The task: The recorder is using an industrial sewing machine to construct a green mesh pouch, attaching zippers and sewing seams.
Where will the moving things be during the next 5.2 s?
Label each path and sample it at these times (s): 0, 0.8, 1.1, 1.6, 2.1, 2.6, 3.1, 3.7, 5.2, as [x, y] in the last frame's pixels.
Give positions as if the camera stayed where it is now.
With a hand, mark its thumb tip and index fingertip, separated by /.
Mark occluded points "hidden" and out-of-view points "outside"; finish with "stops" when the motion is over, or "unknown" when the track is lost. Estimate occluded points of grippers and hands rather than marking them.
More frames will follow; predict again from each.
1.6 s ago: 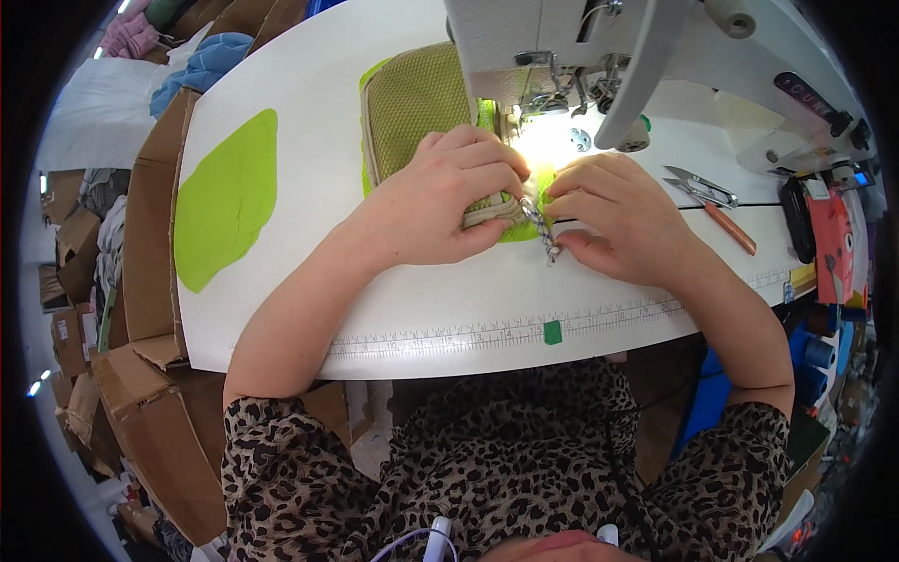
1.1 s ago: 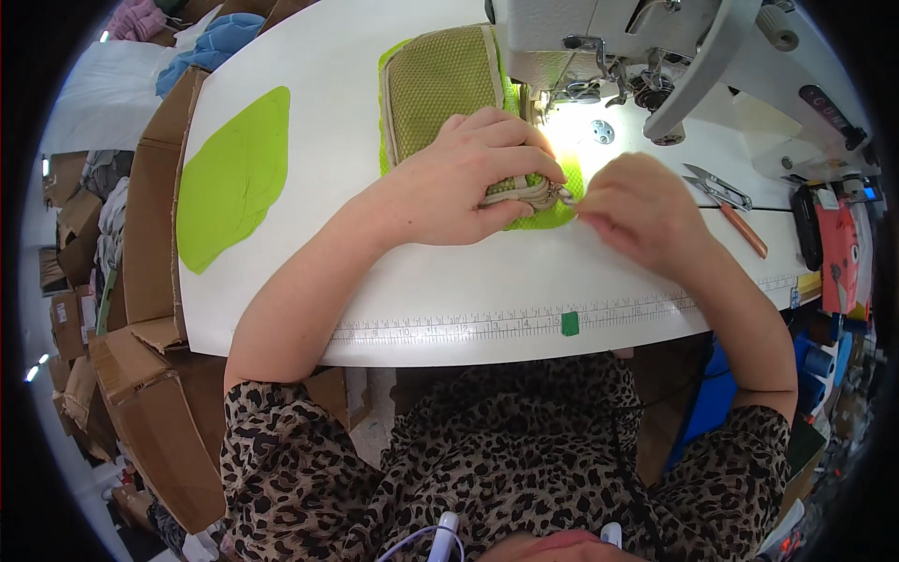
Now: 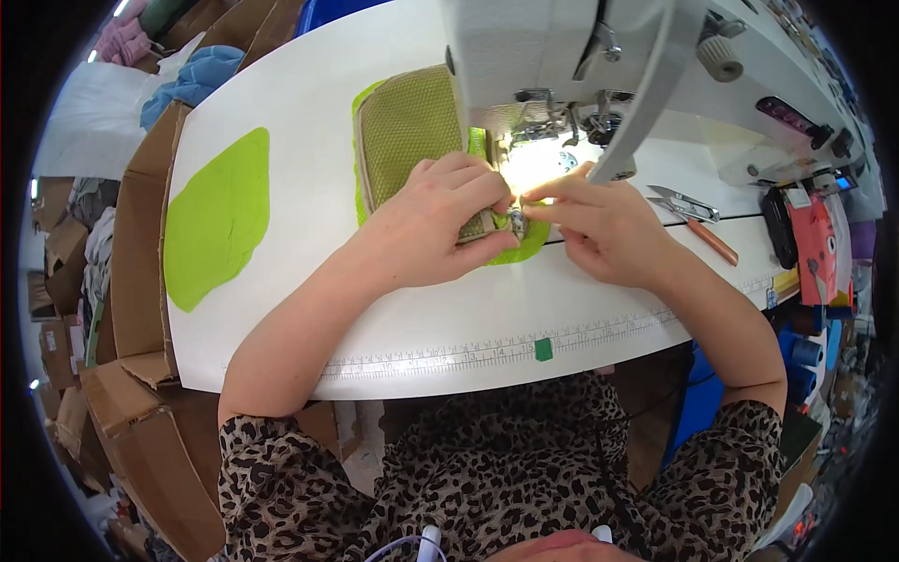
green mesh zipper pouch: [433, 157] [428, 163] [431, 151] [413, 132] [421, 131] [420, 130] [419, 131] [414, 122] [409, 140]
left hand: [497, 229]/[498, 212] [493, 257]/[507, 216] [496, 234]/[507, 197] [485, 199]/[488, 168] [484, 195]/[502, 160] [473, 187]/[494, 167] [476, 196]/[491, 177] [483, 175]/[487, 159] [497, 158]/[486, 143]
right hand: [570, 232]/[536, 219] [570, 245]/[531, 220] [574, 228]/[538, 205] [576, 217]/[522, 178] [579, 207]/[537, 185] [570, 215]/[528, 196] [583, 217]/[531, 187] [590, 211]/[530, 173] [567, 199]/[527, 172]

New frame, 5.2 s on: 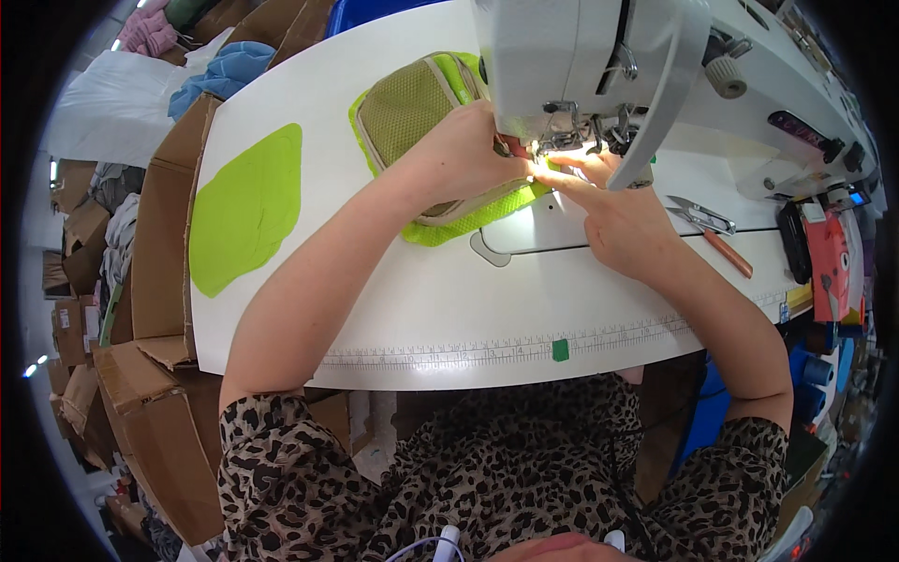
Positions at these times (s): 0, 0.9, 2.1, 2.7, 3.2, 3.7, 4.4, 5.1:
green mesh zipper pouch: [438, 145] [436, 145] [428, 174] [426, 173] [424, 176] [426, 182] [426, 192] [427, 196]
left hand: [523, 165]/[512, 150] [496, 192]/[519, 178] [510, 192]/[521, 170] [508, 182]/[514, 163] [507, 195]/[512, 172] [513, 192]/[511, 172] [518, 182]/[506, 168] [517, 173]/[503, 167]
right hand: [588, 207]/[551, 180] [583, 219]/[541, 179] [587, 212]/[553, 183] [569, 227]/[540, 185] [576, 224]/[535, 184] [578, 221]/[552, 185] [578, 220]/[535, 187] [576, 217]/[534, 186]

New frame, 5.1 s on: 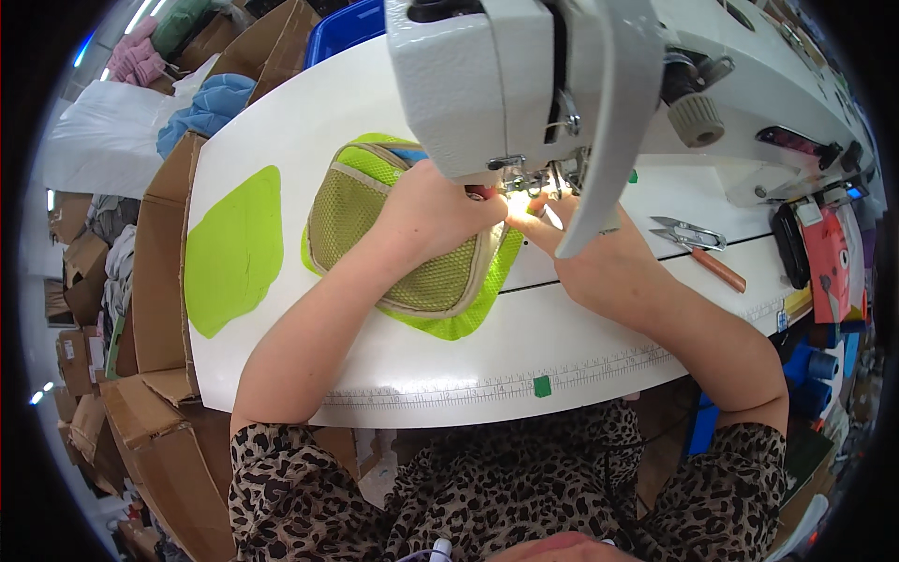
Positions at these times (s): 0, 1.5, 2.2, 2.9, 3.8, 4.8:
green mesh zipper pouch: [407, 235] [416, 250] [424, 264] [422, 268] [414, 256] [430, 266]
left hand: [496, 205]/[482, 199] [473, 223]/[475, 193] [471, 260]/[493, 209] [467, 258]/[486, 210] [460, 245]/[486, 198] [474, 251]/[488, 210]
right hand: [558, 245]/[513, 217] [567, 235]/[523, 216] [564, 247]/[518, 217] [565, 254]/[520, 224] [576, 261]/[521, 224] [558, 245]/[513, 211]

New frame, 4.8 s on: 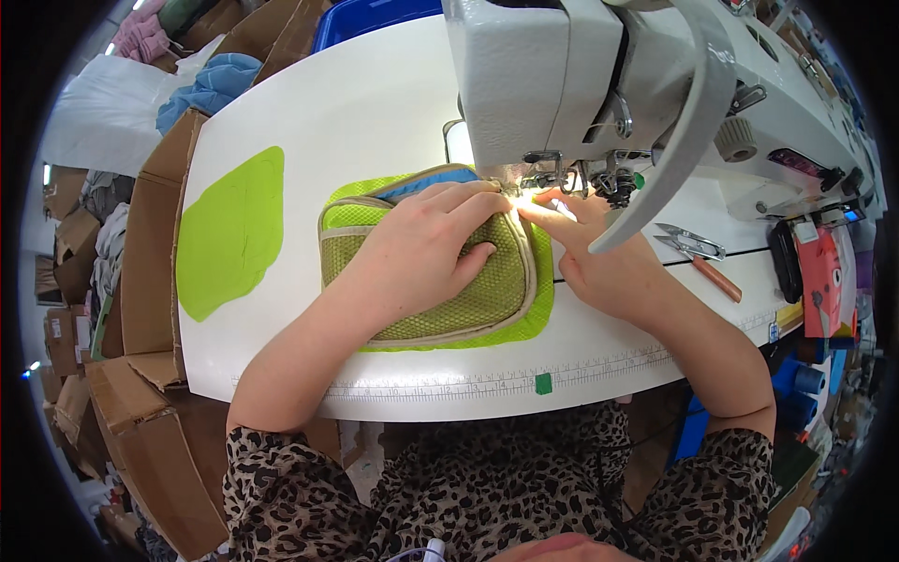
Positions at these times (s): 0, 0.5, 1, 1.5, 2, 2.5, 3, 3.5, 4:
green mesh zipper pouch: [435, 260] [435, 263] [445, 264] [439, 265] [435, 263] [441, 258] [444, 250] [440, 237] [433, 226]
left hand: [482, 247]/[499, 207] [485, 247]/[503, 205] [494, 246]/[504, 211] [480, 244]/[497, 221] [479, 244]/[504, 218] [485, 237]/[509, 209] [483, 225]/[499, 205] [480, 210]/[501, 190] [481, 206]/[508, 183]
right hand: [563, 247]/[522, 210] [566, 251]/[526, 219] [565, 245]/[533, 217] [567, 256]/[532, 230] [582, 262]/[536, 230] [577, 253]/[547, 227] [564, 241]/[537, 214] [570, 243]/[543, 213] [571, 248]/[543, 214]

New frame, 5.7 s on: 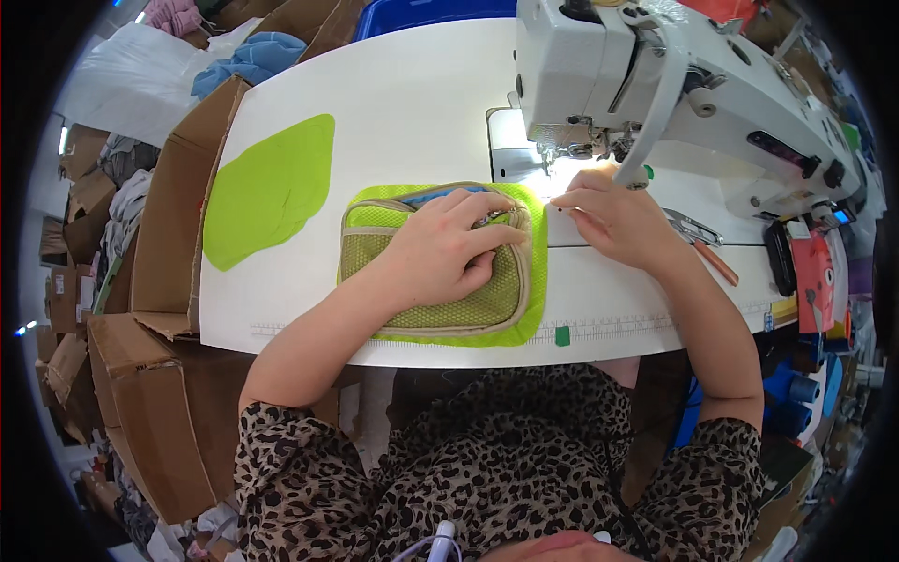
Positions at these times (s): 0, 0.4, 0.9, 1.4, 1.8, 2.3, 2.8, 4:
green mesh zipper pouch: [442, 264] [438, 264] [447, 265] [463, 251] [454, 233] [459, 225] [457, 236] [541, 399]
left hand: [487, 256]/[517, 240] [483, 266]/[511, 257] [489, 286]/[531, 278] [393, 198]/[384, 150] [386, 180]/[380, 144] [392, 176]/[389, 140] [387, 165]/[385, 144] [519, 432]/[529, 409]
right hand: [579, 220]/[564, 208] [552, 207]/[537, 186] [549, 225]/[541, 214] [576, 221]/[572, 211] [589, 225]/[572, 179] [552, 272]/[553, 177] [598, 271]/[591, 254] [651, 368]/[643, 347]

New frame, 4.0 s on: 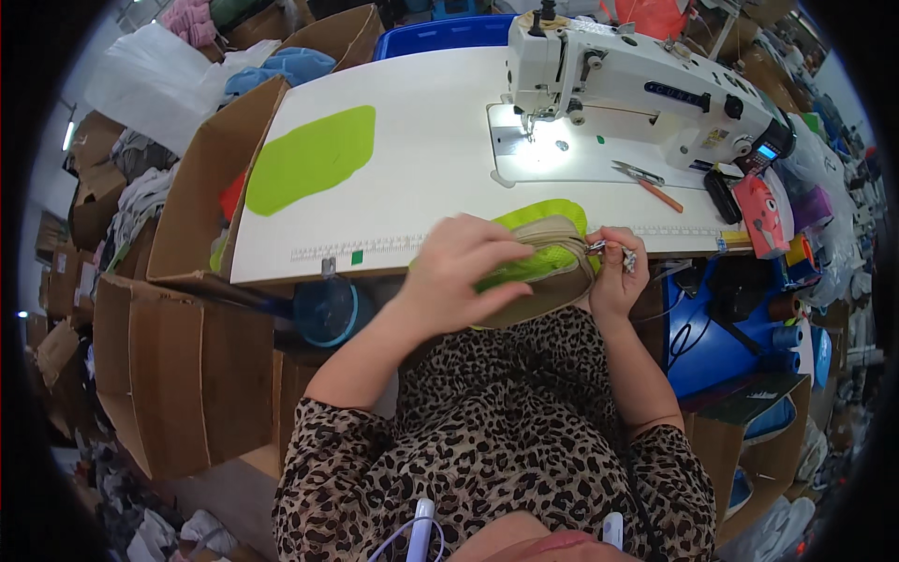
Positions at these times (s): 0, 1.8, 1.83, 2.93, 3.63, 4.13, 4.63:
green mesh zipper pouch: [531, 264] [549, 300] [552, 299] [444, 208] [460, 245] [443, 256] [453, 260]
left hand: [517, 291]/[523, 253] [512, 315]/[505, 289] [505, 317]/[497, 295] [448, 272]/[474, 263] [445, 280]/[454, 271] [436, 291]/[456, 273] [428, 264]/[435, 245]
right hand: [609, 243]/[601, 232] [658, 293]/[648, 281] [665, 290]/[655, 278] [501, 294]/[498, 283] [543, 271]/[540, 264] [483, 323]/[481, 312] [528, 330]/[524, 317]

